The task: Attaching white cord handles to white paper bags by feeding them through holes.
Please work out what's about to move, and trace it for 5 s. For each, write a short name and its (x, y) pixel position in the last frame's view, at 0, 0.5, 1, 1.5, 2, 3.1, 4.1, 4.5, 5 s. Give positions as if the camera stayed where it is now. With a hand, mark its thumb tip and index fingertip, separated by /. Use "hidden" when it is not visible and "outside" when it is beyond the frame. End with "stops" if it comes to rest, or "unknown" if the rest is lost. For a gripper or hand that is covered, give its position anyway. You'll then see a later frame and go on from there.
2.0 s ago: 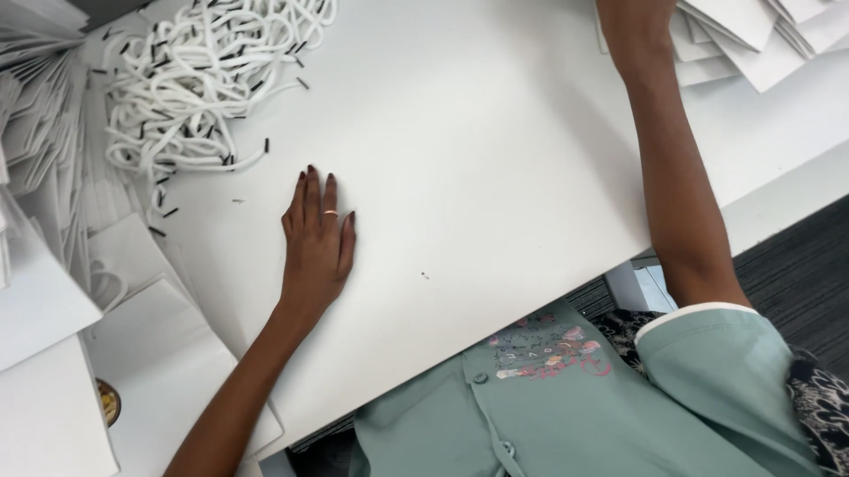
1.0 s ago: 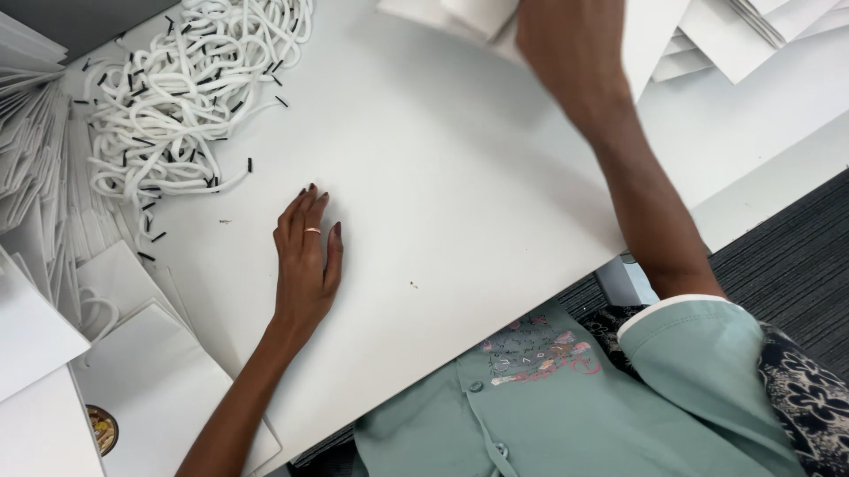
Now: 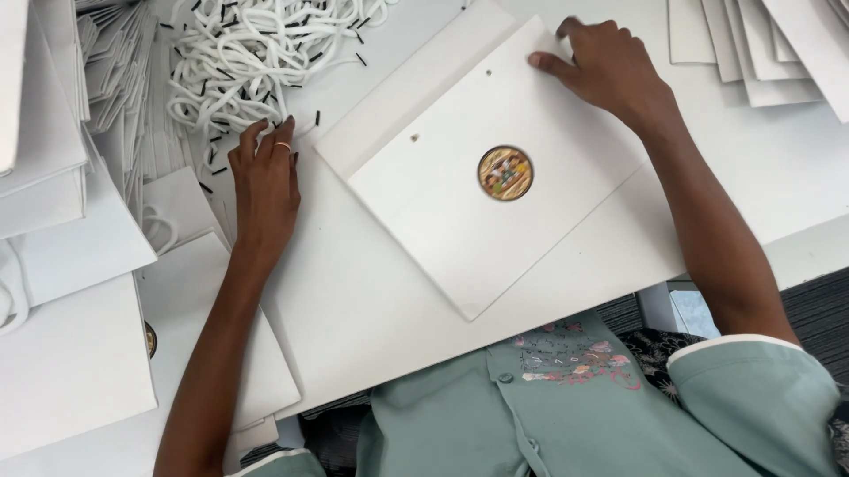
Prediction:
white paper bag with round logo: (480, 159) (452, 223) (445, 227) (445, 227) (445, 227) (447, 240) (441, 237) stops
white cord with black tips: hidden (292, 129) (335, 184) (421, 123) (429, 105) (425, 135) (427, 139) (433, 140) (435, 138)
left hand: (292, 157)/(290, 124) (286, 146)/(283, 140) (411, 210)/(411, 198) (358, 172)/(361, 161) (319, 159)/(316, 147) (420, 211)/(409, 184) (409, 224)/(410, 199) (411, 237)/(415, 209) (415, 235)/(420, 215)
right hand: (536, 63)/(569, 46) (511, 138)/(552, 131) (435, 194)/(424, 192) (532, 53)/(523, 55) (556, 24)/(565, 27) (480, 169)/(474, 161) (468, 177)/(478, 172) (466, 179)/(478, 179) (470, 185)/(460, 159)

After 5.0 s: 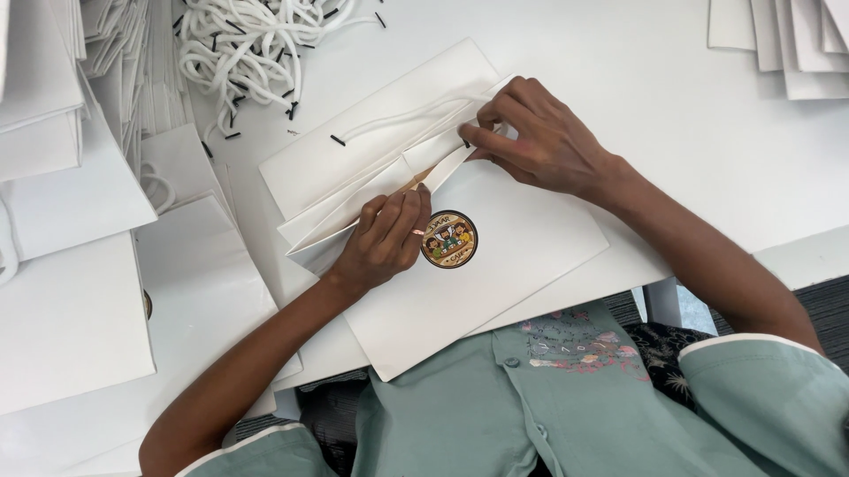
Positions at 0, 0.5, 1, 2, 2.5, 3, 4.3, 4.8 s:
white paper bag with round logo: (438, 212) (454, 224) (454, 226) (453, 226) (451, 227) (452, 227) (440, 241) (439, 238)
white cord with black tips: (440, 106) (458, 125) (458, 128) (558, 102) (646, 67) hidden (507, 234) (506, 245)
left hand: (413, 209)/(420, 188) (433, 225)/(438, 206) (437, 222)/(439, 206) (424, 212)/(431, 188) (426, 193)/(414, 166) (427, 194)/(414, 166) (357, 223)/(373, 211) (376, 242)/(392, 227)
right hand: (474, 159)/(466, 130) (497, 164)/(487, 154) (490, 146)/(493, 139) (592, 55)/(593, 71) outside/(772, 7) unknown

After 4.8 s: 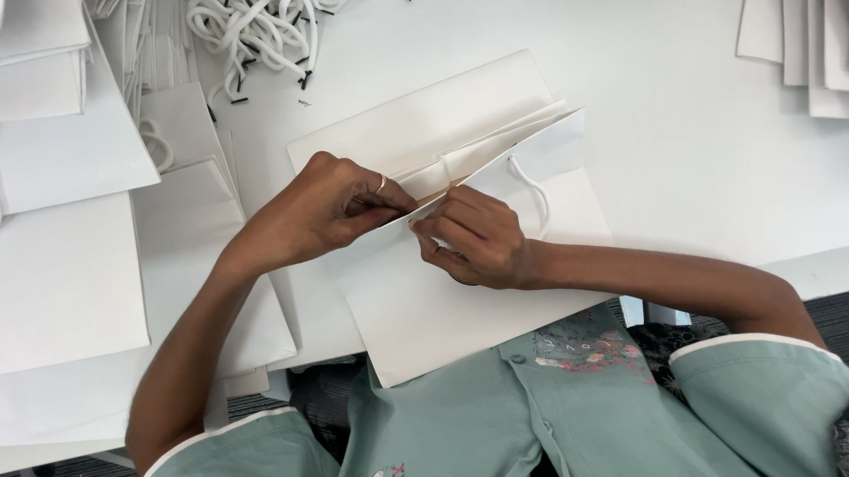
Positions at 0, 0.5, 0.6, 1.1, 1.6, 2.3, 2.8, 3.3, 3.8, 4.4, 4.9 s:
white cord with black tips: (531, 235) (527, 230) (527, 230) (531, 226) (505, 240) (485, 247) (482, 245) (511, 276) stops
white cord with black tips: hidden hidden hidden hidden hidden hidden (291, 59) (350, 123) (463, 65) (556, 64) (518, 68)
left hand: (396, 220)/(413, 207) (396, 213)/(413, 205) (397, 211)/(409, 205) (397, 175)/(396, 182) (412, 188)/(408, 197) (327, 106)/(341, 91) (295, 106)/(310, 67) (424, 193)/(430, 175) (354, 123)/(348, 114) (462, 191)/(446, 132) (458, 224)/(485, 193)
right hand: (419, 227)/(422, 224) (420, 236)/(416, 230) (421, 235)/(417, 229) (424, 234)/(412, 227) (421, 267)/(417, 258) (422, 260)/(414, 252) (425, 254)/(415, 243) (444, 194)/(441, 175) (599, 3)/(595, 12) outside/(595, 19) (534, 92)/(533, 88)

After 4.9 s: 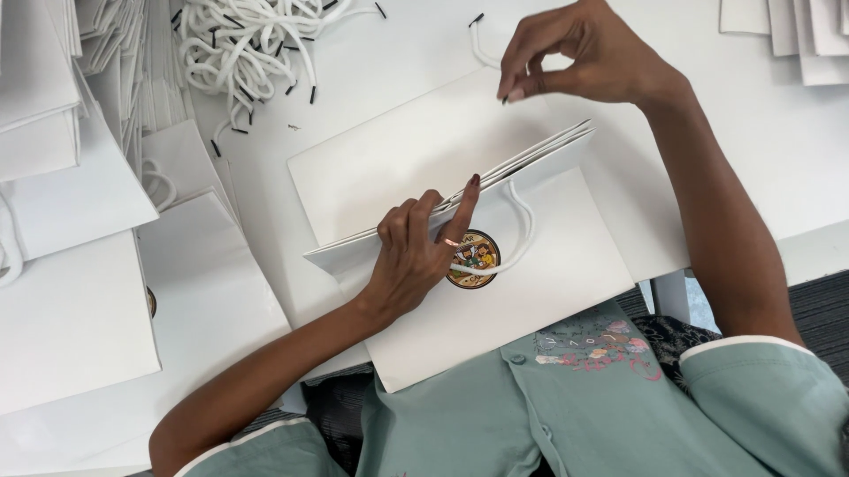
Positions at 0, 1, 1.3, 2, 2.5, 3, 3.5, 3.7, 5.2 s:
white cord with black tips: (491, 62) (496, 75) (499, 78) (505, 83) (500, 79) (495, 79) (498, 77) (510, 88) hidden
left hand: (450, 225)/(471, 192) (455, 232)/(458, 202) (466, 237)/(470, 218) (465, 235)/(470, 222) (463, 235)/(467, 222) (462, 234)/(466, 222) (463, 235)/(467, 223) (461, 230)/(466, 219) (383, 239)/(375, 200)
right hand: (510, 85)/(508, 81) (512, 145)/(501, 148) (511, 152)/(500, 154) (530, 163)/(506, 160) (509, 173)/(497, 168) (495, 140)/(478, 143) (513, 154)/(502, 150) (515, 98)/(510, 87) unknown

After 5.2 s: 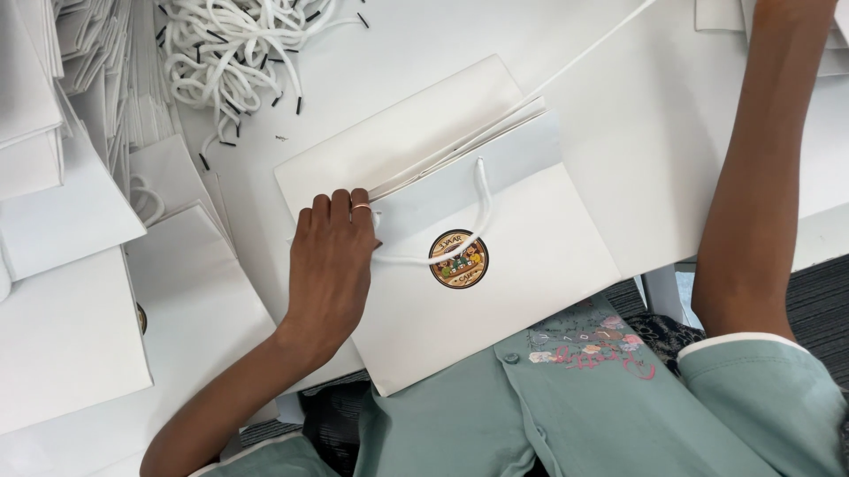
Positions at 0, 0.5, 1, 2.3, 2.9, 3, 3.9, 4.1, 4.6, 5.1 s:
white paper bag with round logo: (448, 225) (473, 199) (476, 194) (478, 195) (477, 194) (477, 194) (481, 195) (483, 195) (483, 196) (472, 212)
white cord with black tips: hidden (518, 80) (515, 94) (491, 91) (491, 88) (493, 88) (499, 101) (488, 112) (448, 119) (443, 166)
left hand: (372, 238)/(363, 199) (399, 206)/(407, 182) (414, 205)/(416, 189) (401, 201)/(405, 182) (403, 199)/(407, 183) (404, 199)/(408, 184) (410, 204)/(413, 186) (411, 205)/(415, 187) (412, 203)/(416, 185) (412, 180)/(391, 163)

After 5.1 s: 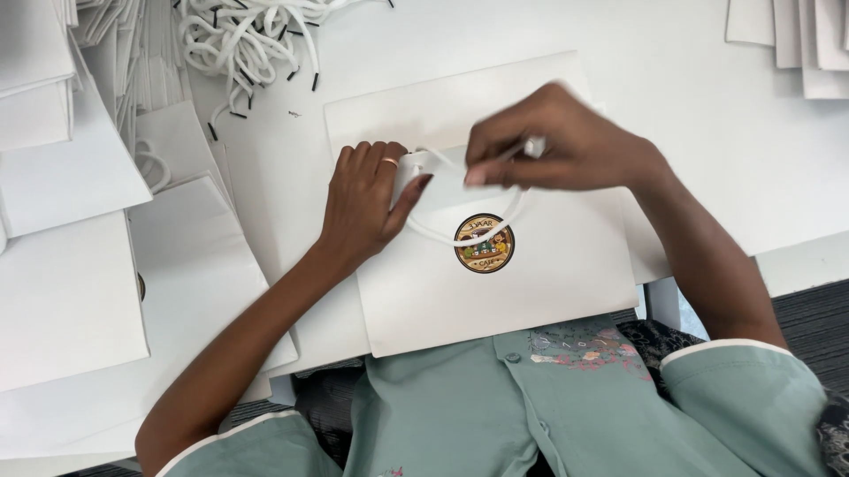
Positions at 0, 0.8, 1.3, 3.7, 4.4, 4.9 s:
white paper bag with round logo: (480, 212) (479, 213) (479, 211) outside outside hidden
white cord with black tips: (471, 241) (509, 64) (487, 17) hidden hidden hidden
white cord with black tips: (458, 164) (482, 43) (476, 21) hidden hidden hidden
left hand: (421, 177)/(401, 158) (434, 205)/(444, 182) (457, 203)/(451, 135) (379, 151)/(390, 159) (384, 151)/(398, 154) (380, 160)/(391, 164)
right hand: (475, 180)/(486, 174) (539, 39)/(521, 58) outside outside outside/(386, 20) unknown

